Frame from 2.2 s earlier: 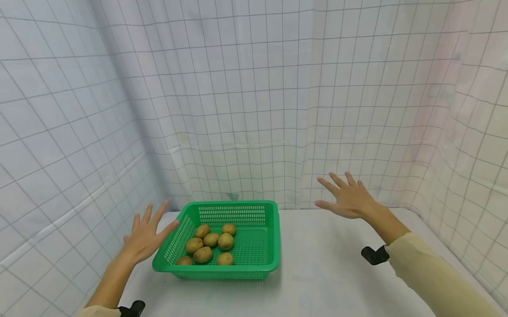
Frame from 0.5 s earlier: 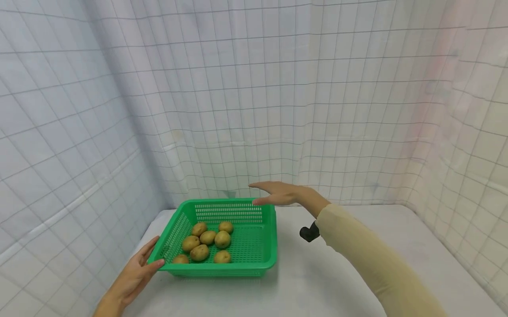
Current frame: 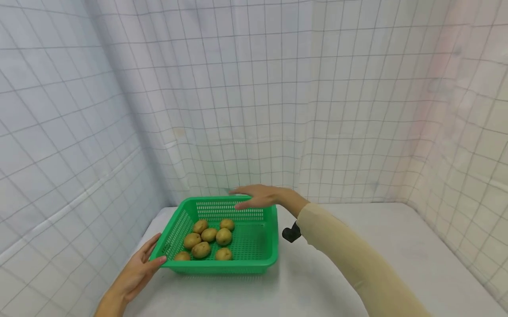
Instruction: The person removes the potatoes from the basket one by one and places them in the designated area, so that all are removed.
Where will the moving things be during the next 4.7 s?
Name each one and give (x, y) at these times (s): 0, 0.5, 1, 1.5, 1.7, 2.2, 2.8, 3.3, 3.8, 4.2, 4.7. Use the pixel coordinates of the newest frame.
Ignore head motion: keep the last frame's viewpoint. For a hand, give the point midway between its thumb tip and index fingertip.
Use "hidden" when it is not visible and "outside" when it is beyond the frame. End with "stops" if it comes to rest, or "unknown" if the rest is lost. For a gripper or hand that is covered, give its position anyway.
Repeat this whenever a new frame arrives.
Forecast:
small round yellow potato: (225, 254) (225, 254) (225, 254) (225, 254) (225, 254) (223, 256) (225, 254) (227, 245) (235, 235) (246, 227) (259, 221)
right hand: (224, 201) (211, 218) (209, 232) (215, 245) (214, 249) (213, 259) (214, 254) (216, 246) (225, 236) (235, 227) (248, 221)

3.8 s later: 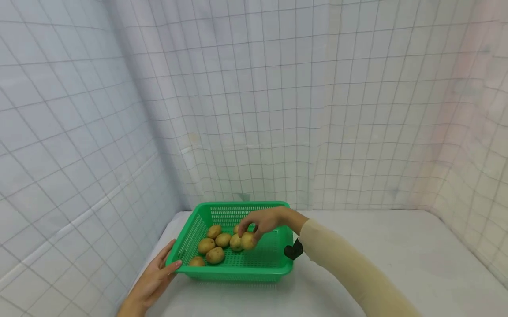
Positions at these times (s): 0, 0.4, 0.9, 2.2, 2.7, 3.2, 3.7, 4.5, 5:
small round yellow potato: (248, 240) (260, 233) (273, 226) (317, 218) (331, 221) (337, 228) stops
right hand: (238, 241) (248, 232) (262, 226) (306, 217) (321, 219) (327, 226) (329, 228) (333, 225) (329, 221)

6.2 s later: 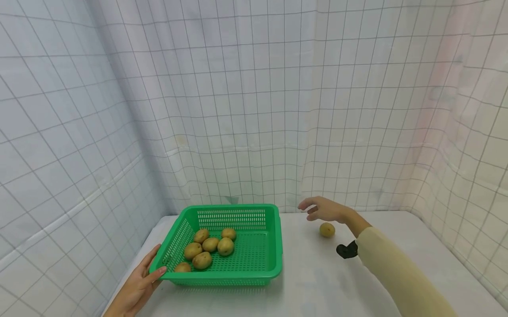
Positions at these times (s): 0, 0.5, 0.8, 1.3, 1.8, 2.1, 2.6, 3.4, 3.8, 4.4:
right hand: (294, 213) (277, 211) (273, 212) (268, 215) (255, 220) (247, 221) (229, 225) (214, 239) (214, 245) (213, 244)

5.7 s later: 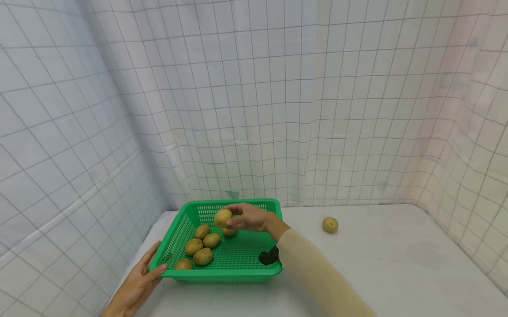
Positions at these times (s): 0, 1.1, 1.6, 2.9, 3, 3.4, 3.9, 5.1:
oval yellow potato: (224, 218) (246, 211) (261, 208) (306, 209) (309, 210) (321, 210) (336, 211) (353, 219)
right hand: (215, 219) (237, 212) (251, 210) (297, 208) (300, 209) (311, 209) (327, 210) (342, 219)

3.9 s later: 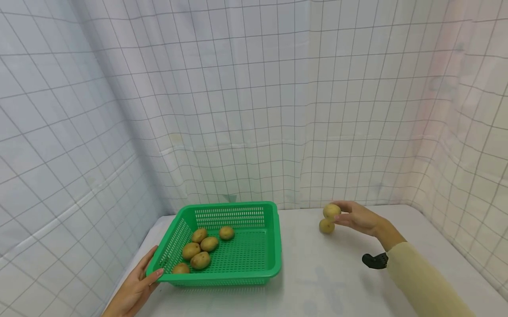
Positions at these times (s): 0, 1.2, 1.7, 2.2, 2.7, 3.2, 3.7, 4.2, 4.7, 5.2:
oval yellow potato: (332, 212) (348, 220) stops
right hand: (323, 212) (338, 220) (341, 226) (340, 225) (343, 221) (344, 220) (339, 216) (328, 213) (316, 210) (303, 209)

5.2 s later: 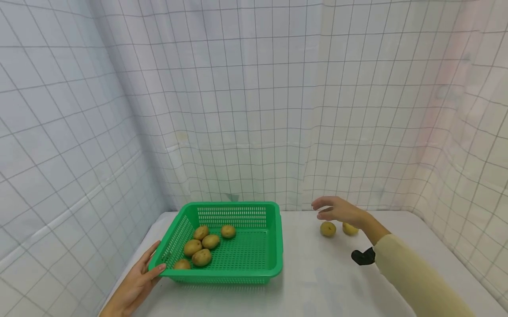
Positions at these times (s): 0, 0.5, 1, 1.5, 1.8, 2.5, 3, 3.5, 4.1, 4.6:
right hand: (306, 211) (288, 214) (268, 216) (253, 215) (242, 213) (218, 216) (212, 218) (213, 225) (218, 233) (220, 234)

